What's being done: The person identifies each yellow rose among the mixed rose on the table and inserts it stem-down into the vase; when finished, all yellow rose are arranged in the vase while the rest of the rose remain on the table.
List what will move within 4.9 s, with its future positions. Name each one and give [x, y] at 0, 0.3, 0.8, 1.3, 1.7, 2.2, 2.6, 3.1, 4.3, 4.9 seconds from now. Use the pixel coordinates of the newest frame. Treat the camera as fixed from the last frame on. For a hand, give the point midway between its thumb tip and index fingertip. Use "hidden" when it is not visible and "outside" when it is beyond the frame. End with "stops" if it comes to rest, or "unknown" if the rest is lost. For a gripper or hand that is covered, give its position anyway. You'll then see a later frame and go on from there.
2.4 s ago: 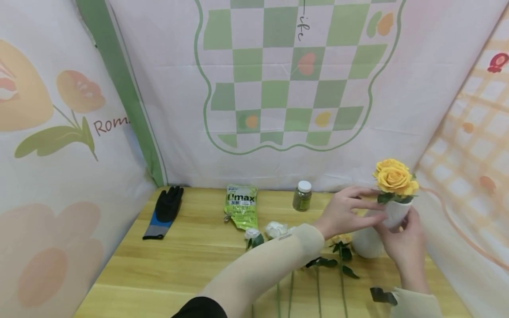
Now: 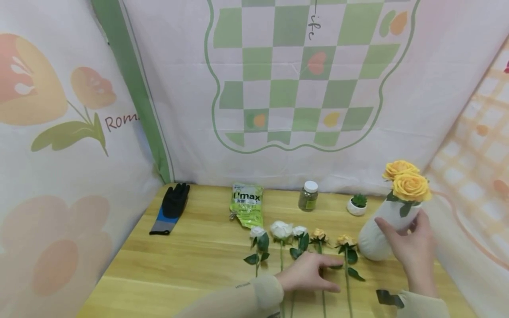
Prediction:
yellow rose with stem: [319, 238] [319, 238] [318, 238] [316, 239] [314, 239] [313, 238] [312, 233] [344, 241] [336, 213] [352, 174]
left hand: [353, 275] [352, 283] [351, 286] [348, 284] [343, 286] [339, 280] [335, 264] [334, 257] [340, 242] [355, 208]

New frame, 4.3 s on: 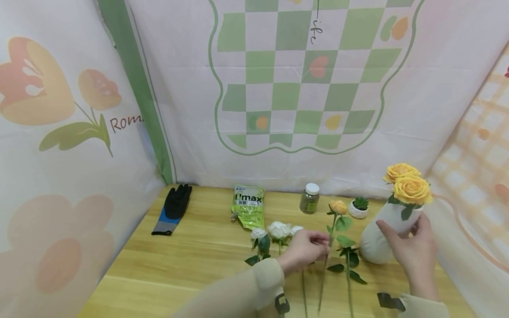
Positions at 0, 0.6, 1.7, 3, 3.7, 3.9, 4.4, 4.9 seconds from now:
yellow rose with stem: [337, 215] [353, 176] [431, 149] [426, 120] [416, 155] [402, 156] [395, 158] [402, 168]
left hand: [341, 245] [356, 210] [410, 181] [424, 157] [415, 180] [409, 181] [407, 186] [410, 194]

